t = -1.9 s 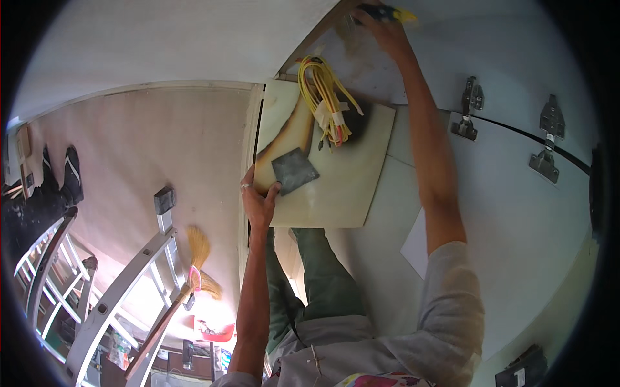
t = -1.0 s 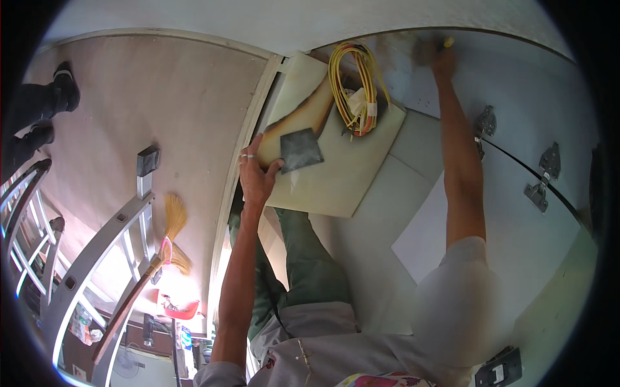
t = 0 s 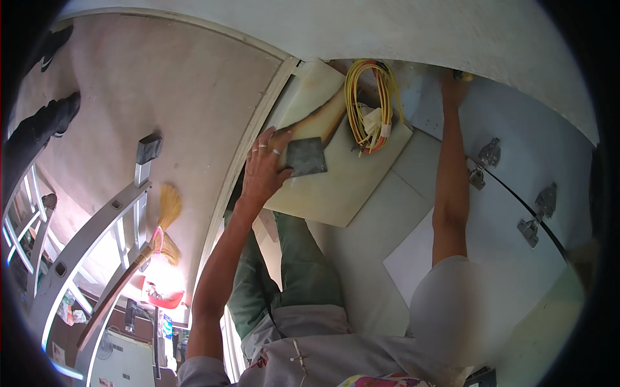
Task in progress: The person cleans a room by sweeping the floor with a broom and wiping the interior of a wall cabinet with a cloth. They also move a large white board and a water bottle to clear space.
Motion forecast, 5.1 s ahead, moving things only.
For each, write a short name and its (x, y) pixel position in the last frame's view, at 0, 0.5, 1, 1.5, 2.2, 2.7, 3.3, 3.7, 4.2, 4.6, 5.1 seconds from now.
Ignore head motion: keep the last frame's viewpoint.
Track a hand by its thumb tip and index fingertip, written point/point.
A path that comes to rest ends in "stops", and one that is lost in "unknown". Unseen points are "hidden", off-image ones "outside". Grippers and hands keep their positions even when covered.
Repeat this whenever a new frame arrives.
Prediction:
black and yellow paintbrush: (453, 74) (458, 83) (433, 69) (440, 76) (456, 82) (430, 64) (462, 80) (440, 82) (425, 87) (456, 102) (423, 82)
gray rectangular metal scraper: (306, 157) (306, 157) (306, 157) (306, 157) (294, 148) (289, 147) stops
left hand: (290, 172)/(290, 133) (284, 168)/(278, 135) (287, 172)/(293, 135) (288, 171)/(291, 135) (290, 164)/(298, 132) (285, 162)/(281, 121) stops
right hand: (447, 63)/(452, 64) (452, 74)/(457, 70) (431, 63)/(433, 55) (435, 71)/(437, 65) (449, 76)/(453, 70) (424, 54)/(434, 52) (453, 74)/(461, 72) (435, 76)/(439, 75) (417, 83)/(420, 82) (439, 100)/(441, 88) (417, 86)/(419, 75)

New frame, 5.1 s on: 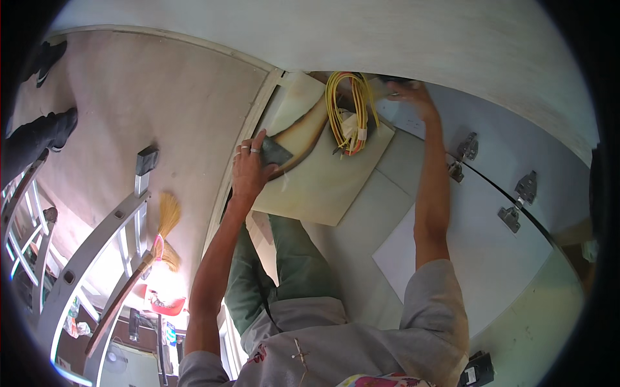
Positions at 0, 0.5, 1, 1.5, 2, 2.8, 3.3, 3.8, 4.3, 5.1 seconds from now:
black and yellow paintbrush: (395, 80) (380, 77) (399, 86) (411, 85) (409, 90) (426, 74) (402, 71) (381, 67) (378, 79) (405, 85)
gray rectangular metal scraper: (274, 154) (275, 153) (275, 153) (264, 161) (282, 176) (420, 63) (359, 37) (337, 38) (335, 43) (344, 48)
left hand: (274, 168)/(263, 131) (274, 169)/(265, 131) (274, 169)/(265, 131) (258, 165)/(248, 135) (274, 177)/(272, 171) (424, 63)/(415, 46) (366, 33)/(358, 19) (339, 37)/(326, 28) (340, 42)/(324, 36) (351, 45)/(334, 33)
right hand: (389, 85)/(391, 73) (388, 77)/(388, 68) (395, 89)/(398, 81) (400, 94)/(400, 84) (399, 84)/(404, 79) (420, 68)/(427, 61) (397, 70)/(406, 59) (375, 74)/(387, 57) (379, 87)/(388, 74) (401, 84)/(411, 78)

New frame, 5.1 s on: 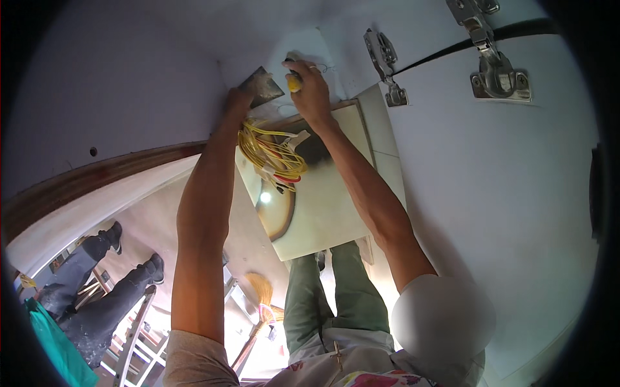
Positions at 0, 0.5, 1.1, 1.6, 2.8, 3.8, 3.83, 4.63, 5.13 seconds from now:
black and yellow paintbrush: (293, 74) (325, 115) (363, 212) (341, 183) (294, 243) (277, 355) (279, 350) (277, 293) (245, 271)
gray rectangular metal scraper: (261, 88) (259, 84) (280, 117) (261, 295) (315, 360) (297, 347) (297, 348) (295, 328) (292, 287)
left hand: (257, 83)/(245, 86) (253, 84)/(244, 82) (262, 124)/(256, 111) (255, 304)/(246, 287) (322, 354)/(319, 358) (300, 354)/(295, 352) (301, 355)/(296, 353) (281, 333)/(275, 326) (278, 293)/(272, 281)
right hand: (290, 77)/(288, 64) (319, 115)/(317, 101) (358, 213)/(357, 201) (332, 190)/(330, 178) (283, 249)/(272, 240) (286, 357)/(280, 354) (284, 353)/(278, 349) (276, 306)/(282, 291) (250, 289)/(249, 263)

